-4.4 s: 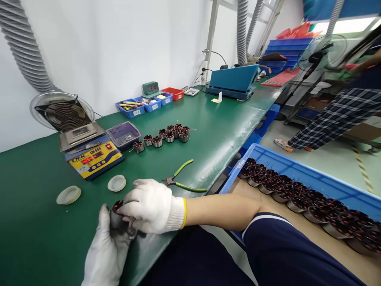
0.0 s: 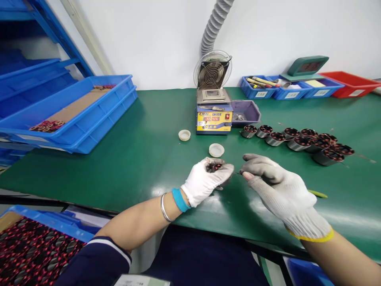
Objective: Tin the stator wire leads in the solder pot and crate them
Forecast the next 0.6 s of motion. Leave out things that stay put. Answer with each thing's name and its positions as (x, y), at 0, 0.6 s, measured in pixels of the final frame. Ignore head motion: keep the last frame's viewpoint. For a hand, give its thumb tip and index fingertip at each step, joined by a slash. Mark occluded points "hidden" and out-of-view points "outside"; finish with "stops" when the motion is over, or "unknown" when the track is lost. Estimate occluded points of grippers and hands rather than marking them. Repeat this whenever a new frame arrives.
copper-wound stator: (214, 168) (220, 176)
left hand: (234, 164)/(224, 165) (209, 151)/(218, 160)

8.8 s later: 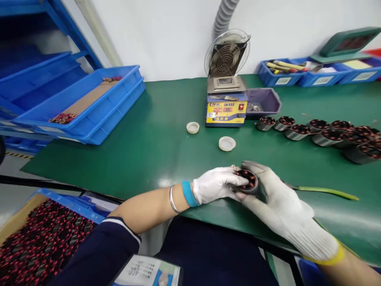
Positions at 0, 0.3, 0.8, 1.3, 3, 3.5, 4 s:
copper-wound stator: (246, 181) (257, 184) (269, 177) (243, 141) hidden (232, 61) (360, 106)
left hand: (249, 182)/(250, 177) (247, 183)/(242, 186) (237, 158)/(232, 166) (254, 202)/(238, 204) (265, 215)/(252, 203) (260, 215)/(248, 204) (251, 201)/(244, 198)

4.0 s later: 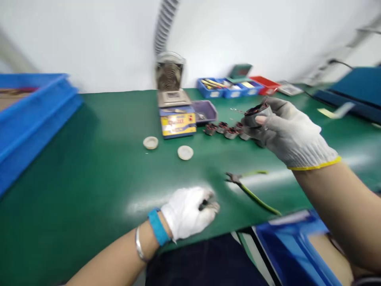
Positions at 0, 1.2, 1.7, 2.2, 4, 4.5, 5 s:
copper-wound stator: (256, 117) hidden outside hidden hidden hidden hidden
copper-wound stator: (263, 139) (263, 139) (263, 139) (263, 139) (197, 189) (195, 195) (192, 200)

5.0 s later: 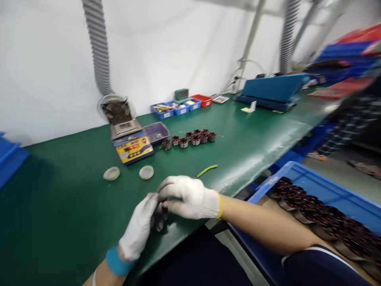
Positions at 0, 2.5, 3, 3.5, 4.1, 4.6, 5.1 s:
copper-wound stator: (160, 214) (151, 199) (150, 200) (146, 209) (170, 194) (144, 211) (155, 212)
left hand: (162, 191)/(163, 206) (154, 189)/(153, 186) (154, 188)/(151, 187) (145, 192)/(146, 190) (141, 186)/(148, 190) unknown
right hand: (168, 200)/(161, 195) (155, 210)/(160, 200) (158, 202)/(162, 196) (151, 198)/(153, 196) (148, 196)/(148, 200) (148, 200)/(146, 197) (154, 202)/(154, 198)

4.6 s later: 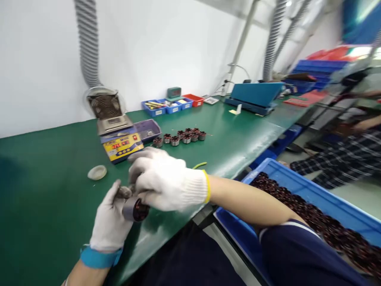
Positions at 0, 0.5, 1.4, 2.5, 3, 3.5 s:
copper-wound stator: (136, 210) (153, 210) (139, 193) (139, 194) (137, 198) (136, 194)
right hand: (142, 196)/(140, 193) (148, 197)/(148, 194) (152, 195)/(153, 181) (151, 197)/(145, 198) (141, 198)/(145, 194) (153, 179)/(156, 180)

